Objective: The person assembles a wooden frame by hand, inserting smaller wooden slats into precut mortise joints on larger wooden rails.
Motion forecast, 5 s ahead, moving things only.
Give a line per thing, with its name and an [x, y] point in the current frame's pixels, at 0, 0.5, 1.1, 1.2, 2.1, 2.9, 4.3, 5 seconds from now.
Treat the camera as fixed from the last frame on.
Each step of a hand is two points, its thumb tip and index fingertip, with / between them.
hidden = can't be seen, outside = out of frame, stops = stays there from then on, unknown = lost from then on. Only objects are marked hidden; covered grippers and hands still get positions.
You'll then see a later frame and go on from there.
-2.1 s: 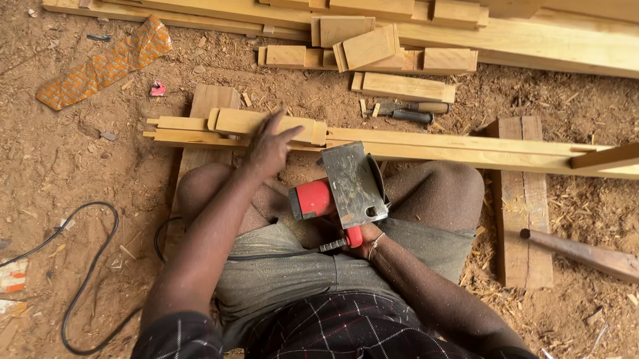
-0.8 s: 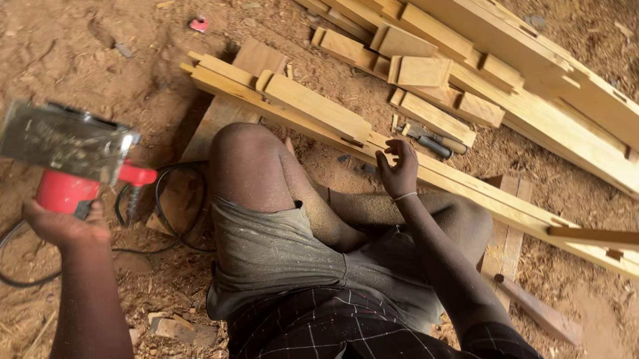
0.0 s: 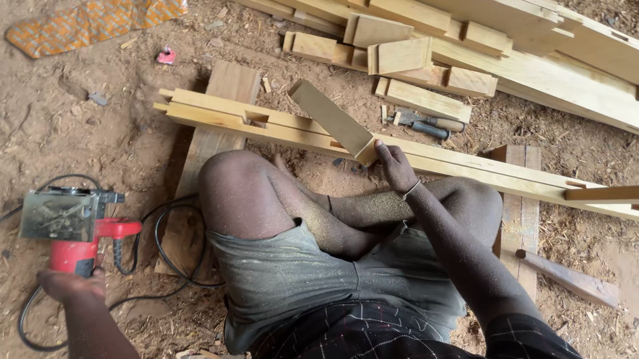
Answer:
red corded circular saw: [72, 231] [87, 229] [102, 237] [104, 237] [130, 234] stops
short wooden slat with tenons: [334, 122] [347, 114] [354, 130] [349, 141] [340, 121] [342, 73] [375, 93] [374, 107]
left hand: [32, 270]/[60, 255] [59, 257]/[88, 233] [99, 272]/[121, 258] [103, 273]/[127, 260] [342, 131]/[350, 120] [350, 98]/[337, 77] [350, 133]/[350, 119] [359, 133]/[359, 118]
right hand: [378, 142]/[367, 158] [384, 165]/[370, 171] [391, 175]/[386, 168] [391, 174]/[383, 167] [380, 191]/[373, 191] [388, 172]/[397, 160] [385, 175]/[389, 169] [388, 177]/[392, 171]

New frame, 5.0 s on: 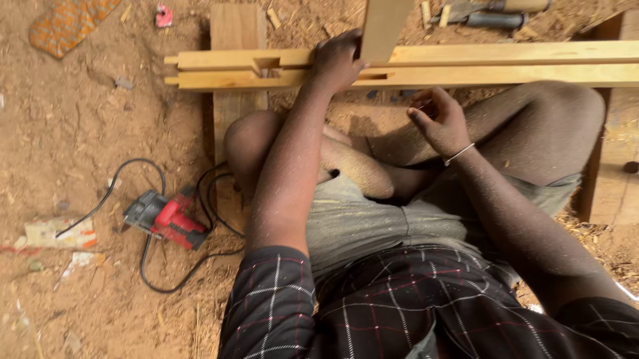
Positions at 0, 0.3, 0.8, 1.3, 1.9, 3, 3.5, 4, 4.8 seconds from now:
short wooden slat with tenons: [384, 25] [389, 37] [391, 34] [398, 20] [373, 92] [351, 21] [351, 61] [352, 63] [365, 11]
long mortised wooden rail: [449, 76] [449, 76] [449, 76] [449, 76] [449, 76] [449, 76] [449, 76] [407, 78] [419, 76]
left hand: [372, 62]/[370, 43] [376, 50]/[362, 36] [379, 37]/[369, 36] [375, 47]/[370, 21] [364, 23]/[370, 1] [349, 64]/[347, 41] [352, 70]/[346, 43] [333, 87]/[328, 53] [336, 90]/[342, 41]
right hand: [410, 111]/[415, 102] [408, 117]/[413, 109] [400, 114]/[403, 107] [395, 110]/[400, 104] [424, 72]/[387, 86] outside [308, 42]/[340, 4] [322, 45]/[338, 5] outside

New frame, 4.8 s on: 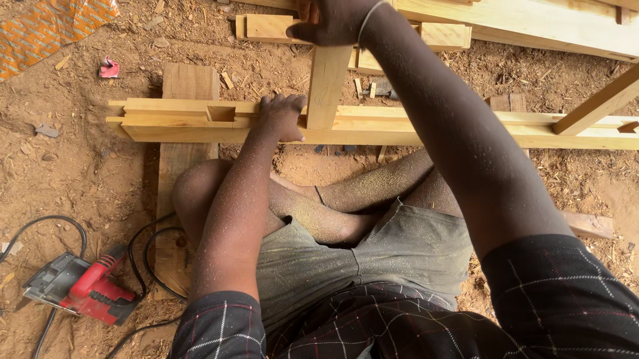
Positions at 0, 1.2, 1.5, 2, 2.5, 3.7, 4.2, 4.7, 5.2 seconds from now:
short wooden slat with tenons: [327, 80] [337, 116] stops
long mortised wooden rail: [374, 112] [374, 112] [391, 120] [396, 106] [437, 80] [486, 55] [479, 69] [487, 78] [474, 79]
long mortised wooden rail: [374, 133] [375, 123] [375, 123] [399, 136] [392, 131] stops
left hand: [300, 143]/[304, 100] [299, 138]/[294, 108] [267, 134]/[262, 117] [286, 110]/[281, 90] [273, 76]/[279, 16] [325, 75]/[308, 14] [335, 92]/[315, 41] [292, 108]/[265, 62] [261, 97]/[240, 66]
right hand: [290, 32]/[302, 17] [385, 110]/[402, 82] [389, 133]/[393, 121] [402, 123]/[398, 122] [447, 75]/[421, 83] [587, 83]/[580, 43] [552, 85]/[539, 63] [508, 90]/[492, 58] [502, 97]/[481, 63]

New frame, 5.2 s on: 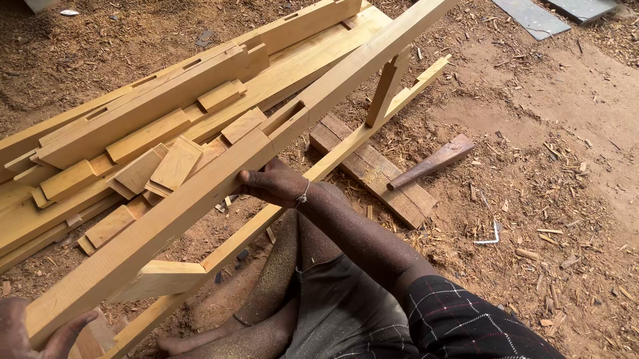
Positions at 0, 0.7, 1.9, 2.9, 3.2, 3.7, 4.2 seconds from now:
long mortised wooden rail: [235, 168] [234, 170] [182, 199] [188, 190] [185, 210] [197, 206] [184, 201]
left hand: [92, 310]/[56, 305] [91, 323]/[65, 311] [117, 267]/[48, 262] [105, 237]/[70, 242] [111, 236]/[60, 252] [113, 238]/[56, 252] [105, 254]/[56, 262]
right hand: [246, 172]/[231, 155] [245, 174]/[231, 160] [159, 270]/[160, 249] [157, 273]/[152, 246] [155, 271]/[150, 243] [156, 272]/[152, 248] [158, 272]/[150, 249]

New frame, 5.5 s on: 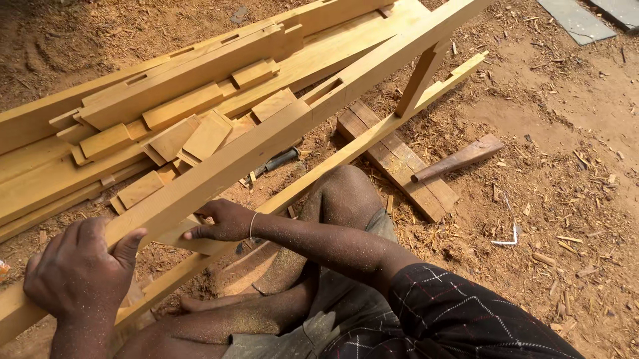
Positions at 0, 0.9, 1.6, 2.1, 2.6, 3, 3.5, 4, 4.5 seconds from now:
long mortised wooden rail: [265, 142] [267, 142] [264, 141] [265, 141] [266, 150] [270, 147] [186, 193] [113, 229] [161, 206]
short wooden slat with tenons: [420, 78] [404, 86] [405, 79] [413, 77] [407, 83] [407, 83] [407, 83] [407, 83] [345, 140]
left hand: [138, 233]/[99, 240] [121, 251]/[89, 241] [119, 252]/[95, 236] [119, 249]/[95, 228] [118, 255]/[94, 231] [114, 272]/[87, 246] unknown
right hand: [190, 238]/[187, 216] [408, 43]/[450, 35] [409, 51]/[443, 39] [428, 46]/[471, 18] outside/[411, 12] [401, 4]/[411, 12] [342, 42]/[358, 68] [304, 68]/[310, 69] [344, 116]/[361, 101]

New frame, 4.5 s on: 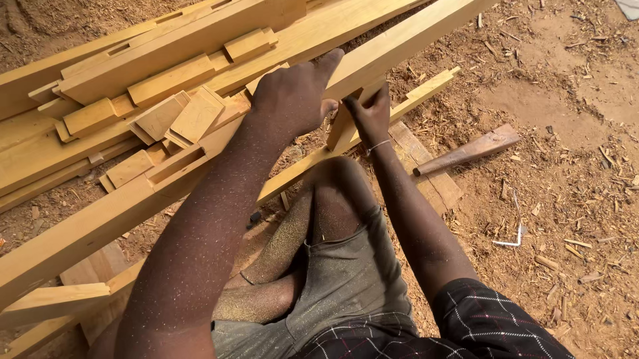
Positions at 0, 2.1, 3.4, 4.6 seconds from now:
long mortised wooden rail: [135, 199] [106, 186] [116, 211] [121, 216]
short wooden slat with tenons: [345, 123] [330, 106] [339, 121] [336, 127]
left hand: [333, 110]/[334, 48] [293, 97]/[260, 71] [310, 123]/[282, 89] [315, 127]/[284, 99]
right hand: [344, 97]/[365, 80] [327, 11]/[335, 10] [352, 96]/[349, 80] [328, 112]/[353, 81]

